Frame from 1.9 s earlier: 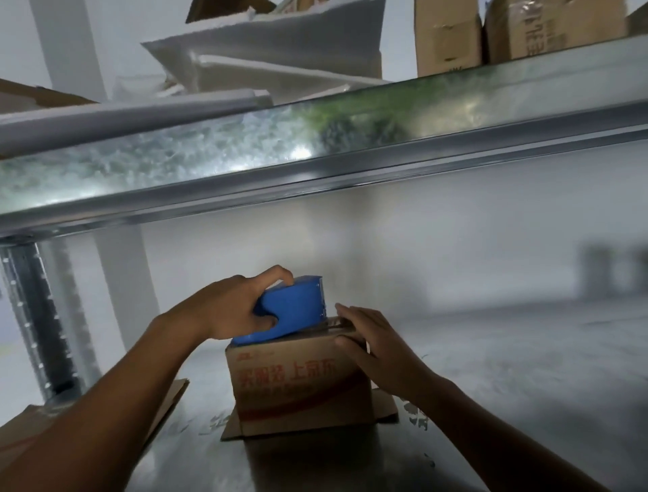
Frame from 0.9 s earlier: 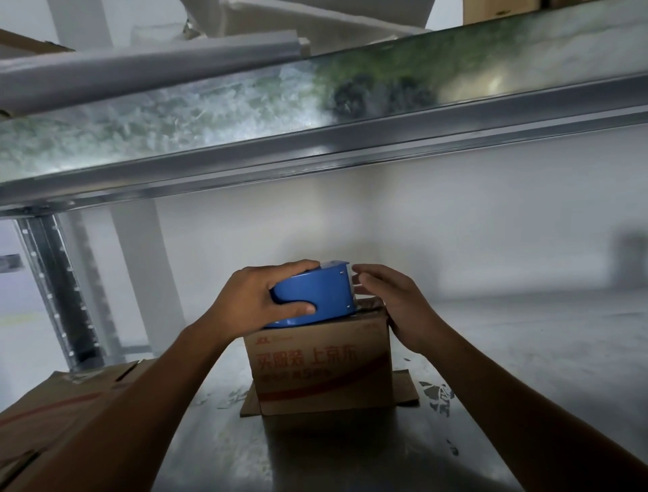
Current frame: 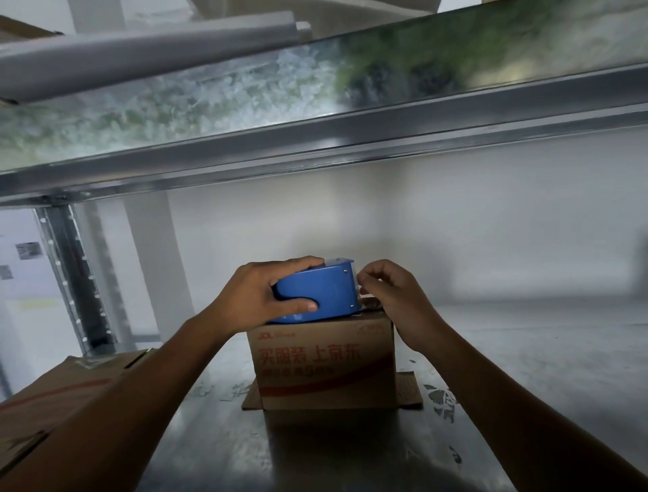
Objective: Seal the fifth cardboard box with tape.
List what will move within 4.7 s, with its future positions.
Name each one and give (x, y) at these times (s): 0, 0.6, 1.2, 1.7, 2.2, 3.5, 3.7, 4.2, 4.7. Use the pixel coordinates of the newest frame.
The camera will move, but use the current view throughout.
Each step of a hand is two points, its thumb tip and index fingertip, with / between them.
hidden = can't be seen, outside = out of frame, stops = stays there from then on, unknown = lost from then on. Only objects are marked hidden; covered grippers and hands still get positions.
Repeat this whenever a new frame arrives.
blue tape dispenser: (314, 292) (321, 293) (325, 292) (307, 291) (301, 292) (301, 298) (300, 300) (300, 291) (281, 281)
small cardboard box with red print: (324, 360) (324, 360) (324, 360) (324, 360) (324, 360) (324, 360) (324, 360) (306, 367) (301, 366)
left hand: (313, 304)/(318, 257) (321, 304)/(324, 257) (323, 301)/(328, 257) (302, 300)/(310, 254) (302, 290)/(308, 253) (300, 295)/(312, 260) (301, 294)/(312, 259) (301, 285)/(312, 251) (287, 271)/(302, 257)
right hand: (362, 274)/(358, 278) (378, 276)/(376, 277) (428, 279)/(429, 282) (407, 312)/(413, 316) (412, 297)/(419, 300) (386, 334)/(402, 321) (378, 306)/(381, 281) (352, 324)/(355, 278) (355, 324)/(348, 292)

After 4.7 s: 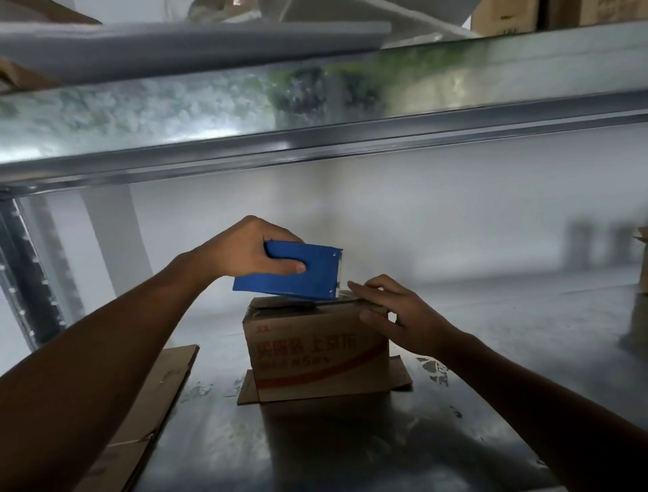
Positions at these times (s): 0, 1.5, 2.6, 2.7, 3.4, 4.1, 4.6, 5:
blue tape dispenser: (292, 271) (193, 303) (184, 308) (183, 310) (163, 329) (184, 321) (169, 321) (168, 320)
small cardboard box with red print: (319, 350) (317, 346) (310, 347) (311, 348) (299, 348) (284, 349) stops
left hand: (300, 261)/(309, 247) (195, 287)/(208, 277) (191, 288)/(203, 284) (190, 289)/(202, 285) (169, 304)/(183, 310) (214, 298)/(199, 307) (195, 308)/(190, 305) (190, 307)/(185, 303)
right hand: (364, 307)/(351, 279) (367, 319)/(338, 301) (239, 332)/(255, 288) (241, 328)/(256, 290) (240, 329)/(243, 289) (234, 331)/(236, 293) (226, 333)/(231, 298) (228, 332)/(239, 300)

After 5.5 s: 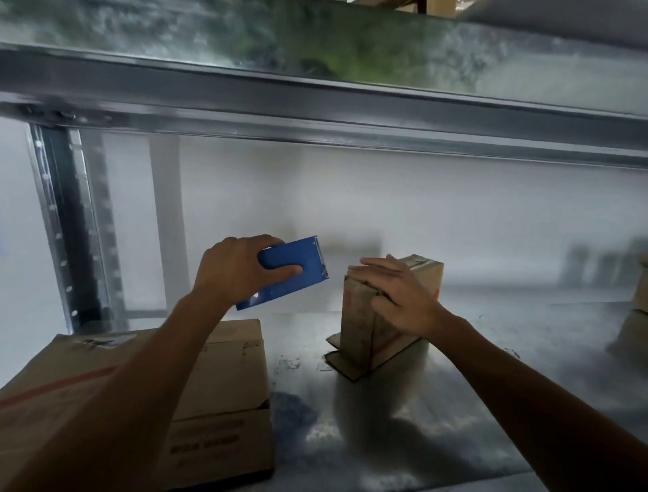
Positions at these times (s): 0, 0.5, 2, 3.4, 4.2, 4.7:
blue tape dispenser: (283, 272) (283, 287) (347, 256) (331, 247) (340, 273) (312, 283)
small cardboard box with red print: (387, 317) (387, 317) (384, 321) (384, 317) (372, 322) (349, 311)
left hand: (297, 264)/(281, 244) (290, 284)/(275, 258) (354, 259)/(342, 226) (339, 254)/(331, 215) (347, 274)/(347, 245) (321, 276)/(318, 258)
right hand: (374, 294)/(350, 277) (366, 281)/(362, 274) (401, 283)/(389, 276) (397, 237)/(396, 244) (408, 255)/(410, 260) (380, 250)/(373, 254)

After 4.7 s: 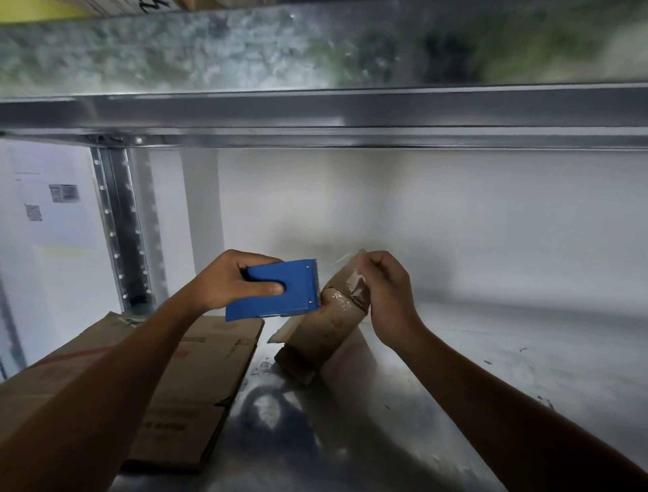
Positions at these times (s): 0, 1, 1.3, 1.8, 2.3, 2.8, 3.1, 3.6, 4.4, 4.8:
blue tape dispenser: (275, 290) (237, 271) (241, 283) (296, 289) (266, 307) (267, 314) (268, 316) (270, 320) (254, 327) (257, 327)
small cardboard box with red print: (324, 323) (271, 312) (265, 319) (327, 340) (315, 339) stops
left hand: (281, 284)/(289, 264) (230, 257)/(246, 247) (234, 259)/(251, 258) (297, 278)/(306, 265) (276, 316)/(310, 260) (281, 324)/(308, 303) (279, 330)/(307, 304) (282, 331)/(319, 284) (259, 331)/(290, 312) (264, 329)/(290, 314)
right hand: (362, 260)/(356, 264) (319, 279)/(322, 266) (313, 252)/(307, 255) (369, 252)/(364, 260) (343, 270)/(339, 281) (350, 274)/(345, 283) (359, 283)/(353, 293) (359, 274)/(358, 283) (370, 283)/(373, 294) (375, 292)/(381, 305)

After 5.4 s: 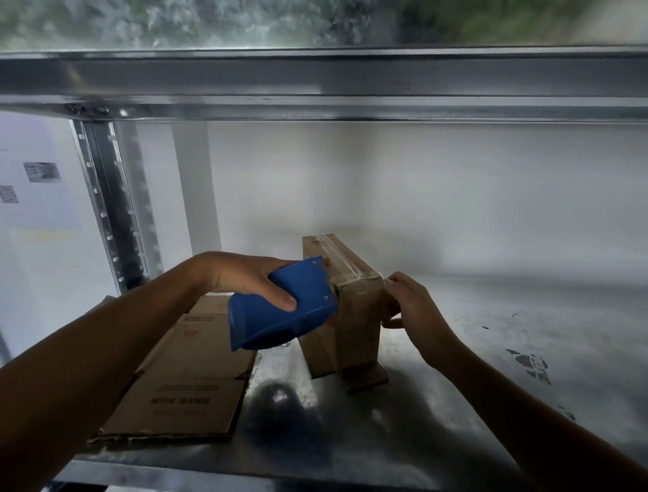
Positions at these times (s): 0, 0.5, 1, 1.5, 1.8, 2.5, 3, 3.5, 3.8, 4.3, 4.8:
blue tape dispenser: (282, 304) (285, 304) (273, 280) (265, 291) (275, 294) (271, 306) (274, 302) (262, 282) (260, 274) (259, 285) (248, 282)
small cardboard box with red print: (346, 312) (350, 314) (349, 318) (362, 317) (364, 317) (370, 321) (373, 320) (338, 319) (355, 296) (343, 312) (344, 327)
left hand: (292, 308)/(314, 288) (299, 305)/(316, 288) (291, 282)/(292, 274) (283, 296)/(282, 265) (305, 295)/(296, 273) (297, 303)/(273, 272) (298, 294)/(274, 267) (284, 276)/(261, 247) (279, 267)/(259, 239) (280, 278)/(263, 251) (265, 278)/(254, 246)
right hand: (384, 282)/(383, 299) (348, 258)/(331, 239) (337, 288)/(320, 264) (336, 288)/(320, 258) (335, 287)/(322, 256) (339, 286)/(311, 273) (341, 279)/(329, 247) (342, 276)/(339, 253) (354, 268)/(348, 240) (359, 287)/(346, 256) (349, 296)/(357, 273)

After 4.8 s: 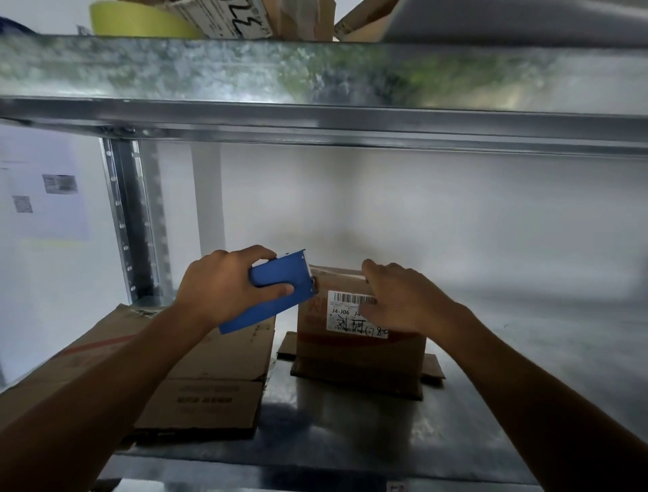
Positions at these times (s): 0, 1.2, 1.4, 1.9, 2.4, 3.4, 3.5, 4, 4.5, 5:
blue tape dispenser: (270, 289) (242, 279) (257, 275) (270, 273) stops
small cardboard box with red print: (359, 330) (328, 330) (319, 333) (335, 331) stops
left hand: (288, 285)/(274, 257) (257, 280)/(243, 242) (268, 280)/(264, 233) (276, 281)/(284, 233) (283, 278)/(292, 230) (280, 278)/(290, 229) (282, 278)/(291, 228) (286, 280)/(298, 232) (286, 283)/(299, 234) (282, 280)/(292, 233)
right hand: (359, 304)/(367, 283) (316, 321)/(325, 289) (330, 328)/(327, 283) (347, 286)/(333, 268) (325, 270)/(313, 261) (318, 260)/(313, 266) (318, 259)/(313, 265) (335, 255)/(333, 260) (373, 259)/(368, 254) (358, 268)/(371, 269)

